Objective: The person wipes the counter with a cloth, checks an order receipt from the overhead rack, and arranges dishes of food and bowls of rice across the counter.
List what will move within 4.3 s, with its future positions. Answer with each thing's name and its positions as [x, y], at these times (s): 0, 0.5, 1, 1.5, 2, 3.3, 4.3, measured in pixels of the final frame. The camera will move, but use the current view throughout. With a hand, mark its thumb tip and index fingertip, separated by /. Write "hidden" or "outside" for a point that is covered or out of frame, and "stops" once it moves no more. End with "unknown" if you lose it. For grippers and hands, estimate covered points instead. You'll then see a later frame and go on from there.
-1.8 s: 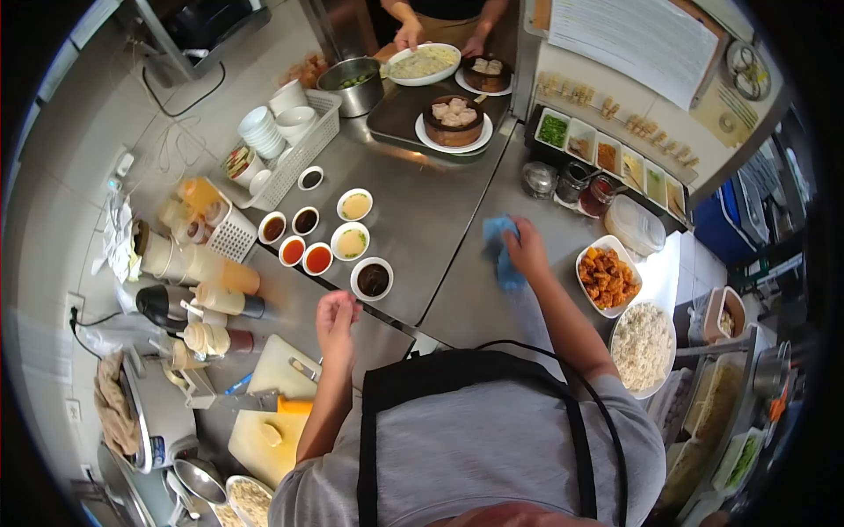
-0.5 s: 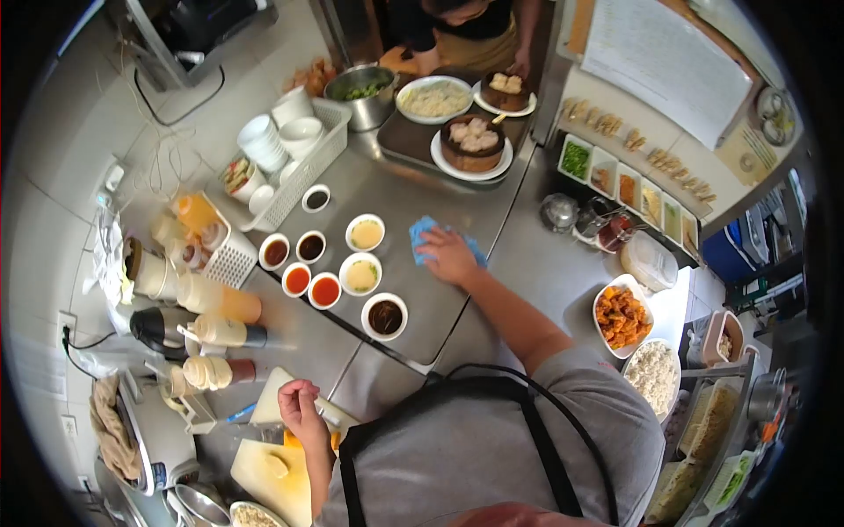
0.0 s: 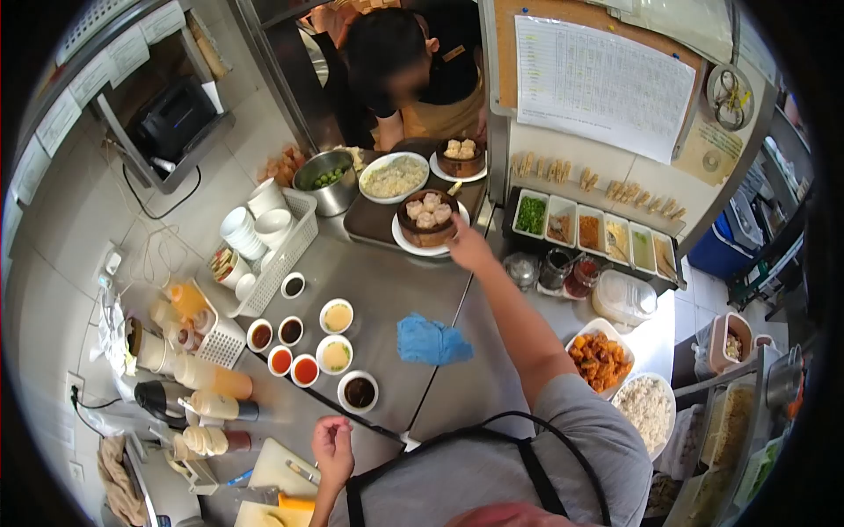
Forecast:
blue cleaning cloth: [431, 341] [431, 341] [427, 338] [432, 276] [353, 259] [474, 402] [474, 402]
white square dish of orange glazed food: [599, 358] [599, 358] [599, 358] [599, 358] [599, 358] [599, 358] [559, 351]
left hand: [345, 425]/[342, 422] [344, 383]/[342, 379] [354, 393]/[355, 387] [312, 449]/[310, 443] [286, 437]/[287, 435] [419, 428]/[422, 417] [522, 357]/[522, 355]
right hand: [450, 241]/[456, 216] [468, 183]/[483, 159] [419, 366]/[413, 358] [418, 302]/[420, 284] [349, 267]/[340, 250] [650, 408]/[652, 402] [692, 363]/[691, 351]

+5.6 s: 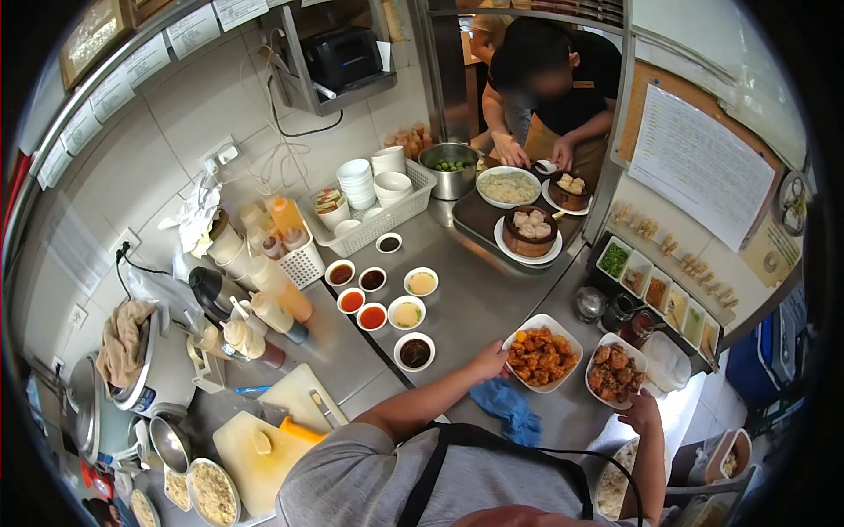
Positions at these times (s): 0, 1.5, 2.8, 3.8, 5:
left hand: [507, 352]/[509, 352] [319, 5]/[318, 1] [238, 21]/[232, 27] [289, 16]/[283, 13] [185, 45]/[189, 55]
right hand: [631, 396]/[640, 388] [583, 415]/[573, 426] [585, 418]/[577, 430] [585, 415]/[576, 424] [586, 420]/[584, 426]

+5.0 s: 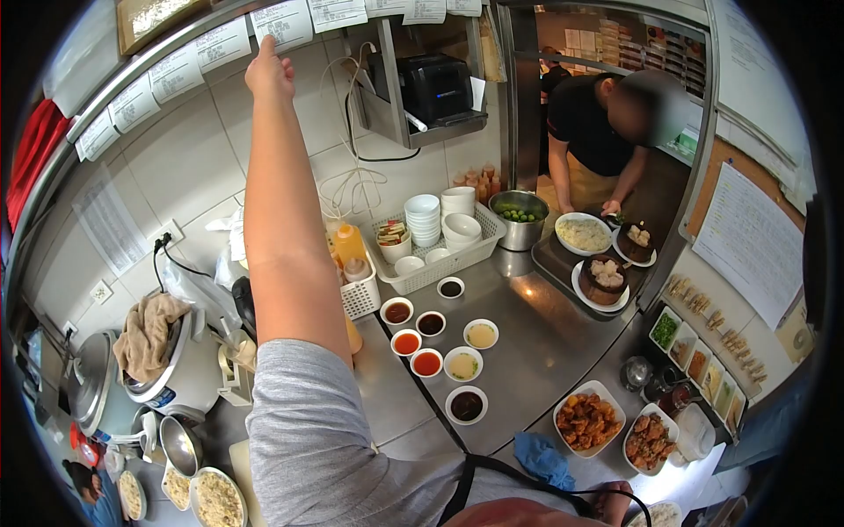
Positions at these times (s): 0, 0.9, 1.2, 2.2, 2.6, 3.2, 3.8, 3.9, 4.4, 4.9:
blue cleaning cloth: [542, 460] [542, 460] [542, 460] [542, 460] [542, 460] [542, 460] [542, 460] [542, 460] [541, 455] [577, 482]
left hand: [270, 37]/[272, 50] [544, 475]/[560, 471] [523, 507]/[537, 506] [518, 506]/[536, 498] [518, 509]/[539, 499] [521, 503]/[533, 506] [495, 503]/[493, 505] [490, 502]/[489, 503] [455, 506]/[465, 507] [523, 450]/[525, 447]
right hand: [616, 484]/[612, 489] [613, 484]/[609, 487] [612, 483]/[609, 487] [611, 487]/[609, 489] [609, 488]/[610, 489] [608, 486]/[608, 488] [576, 497]/[577, 495] [559, 498]/[561, 492] [553, 495]/[556, 480] [608, 502]/[620, 491]

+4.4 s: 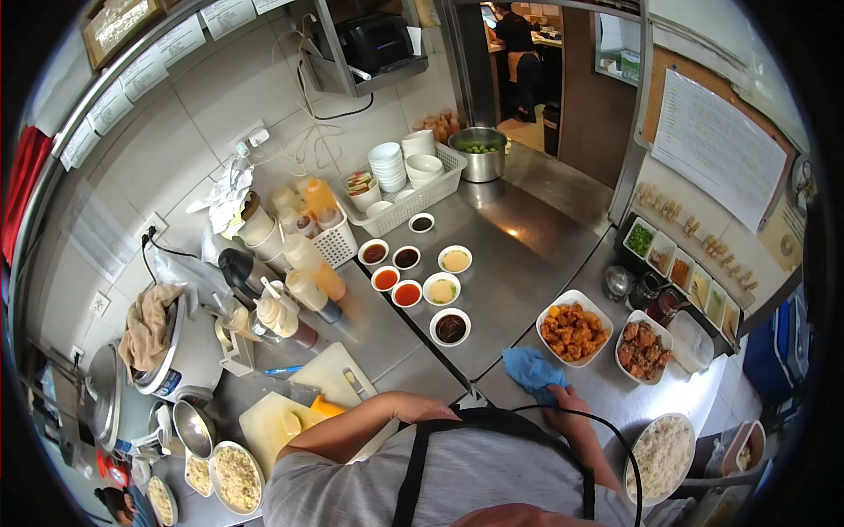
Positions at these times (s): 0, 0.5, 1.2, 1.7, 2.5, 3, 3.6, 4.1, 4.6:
blue cleaning cloth: [534, 373] [580, 399] [603, 392] [584, 387] [553, 392] [551, 396] [560, 397] [547, 402] [551, 392]
white square dish of orange glazed food: [574, 329] [574, 329] [575, 329] [562, 342] [567, 328] [567, 328] [568, 328] [567, 344] [561, 339]
left hand: [449, 424]/[461, 427] [507, 359]/[511, 359] [545, 322]/[544, 329] [529, 335]/[532, 332] [552, 379]/[539, 355] [551, 380]/[541, 366] [543, 324]/[541, 326] [532, 337]/[538, 338] [523, 324]/[532, 334]
right hand: [551, 410]/[552, 394] [611, 414]/[621, 403] [639, 385]/[636, 388] [609, 366]/[610, 366] [560, 382]/[555, 373] [556, 380]/[548, 380] [601, 371]/[597, 366] [606, 350]/[600, 337] [581, 344]/[565, 340]

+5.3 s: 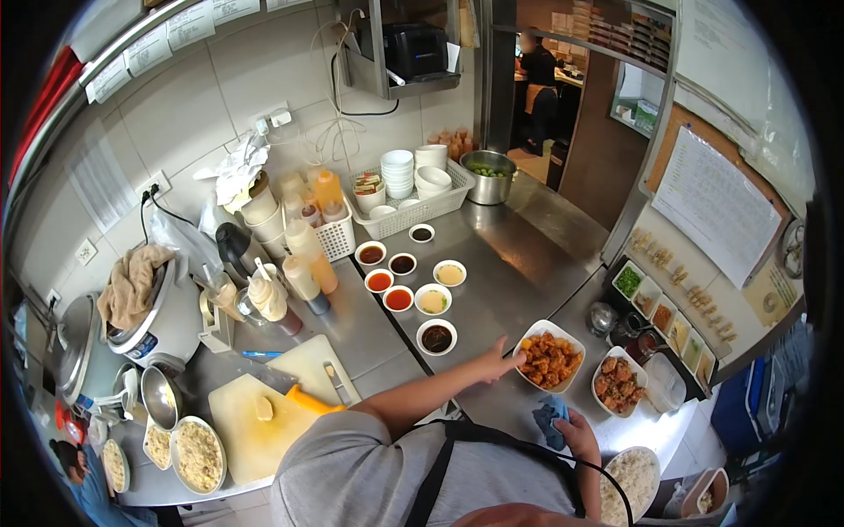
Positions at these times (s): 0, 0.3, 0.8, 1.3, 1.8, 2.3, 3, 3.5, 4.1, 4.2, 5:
blue cleaning cloth: [550, 419] [512, 409] [524, 404] [526, 405] [502, 430] [563, 422] [555, 418] [529, 408] [537, 412] stops
left hand: [525, 358]/[504, 342] [508, 400]/[511, 346] [511, 441]/[536, 398] [509, 383]/[511, 384] [511, 387]/[510, 428] [431, 331]/[419, 355] [470, 367]/[483, 375] [473, 338]/[495, 344] [197, 76]/[207, 74] [170, 77]/[177, 76] [134, 80]/[137, 81]
right hand: [555, 421]/[550, 414] [513, 404]/[506, 404] [542, 387]/[520, 381] [534, 398]/[531, 383] [502, 419]/[506, 423] [559, 423]/[563, 418] [549, 418]/[556, 409] [521, 410]/[525, 404] [532, 410]/[540, 404] stops

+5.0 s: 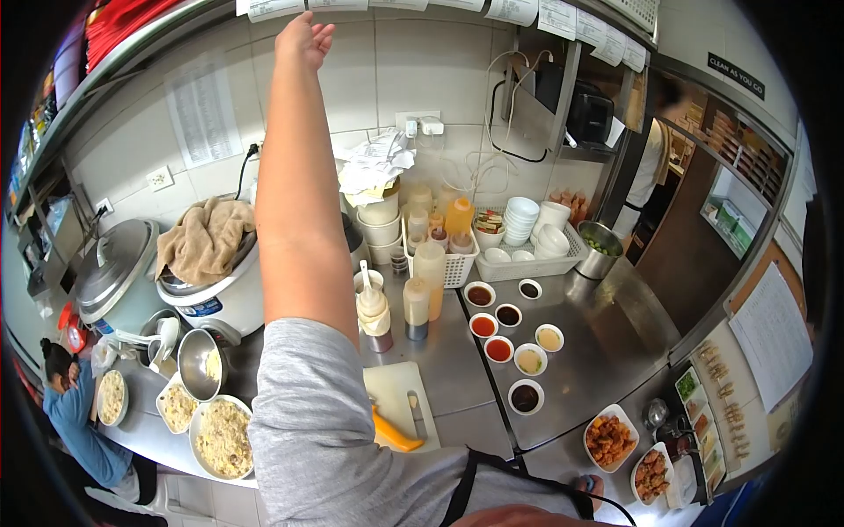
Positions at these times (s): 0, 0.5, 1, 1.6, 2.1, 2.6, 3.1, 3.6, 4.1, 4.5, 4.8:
blue cleaning cloth: [585, 485] [587, 484] [587, 484] [587, 483] [587, 485] [586, 485] [583, 482] [583, 486] [579, 488] [542, 487] [462, 411]
left hand: [309, 14]/[308, 19] [325, 8]/[326, 12] [321, 7]/[323, 10] outside/[374, 4] outside/[368, 1] [424, 66]/[435, 84] [516, 320]/[532, 346] [486, 480]/[490, 494] [384, 487]/[394, 492] [321, 463]/[330, 468] [307, 454]/[316, 461]
right hand: [585, 478]/[592, 475] [585, 478]/[592, 475] [585, 478]/[590, 477] [585, 480]/[593, 478] [586, 483]/[593, 480] [586, 481]/[592, 478] [584, 477]/[591, 472] [582, 484]/[590, 475] [578, 487]/[590, 479] [537, 489]/[552, 480] [458, 415]/[480, 397]

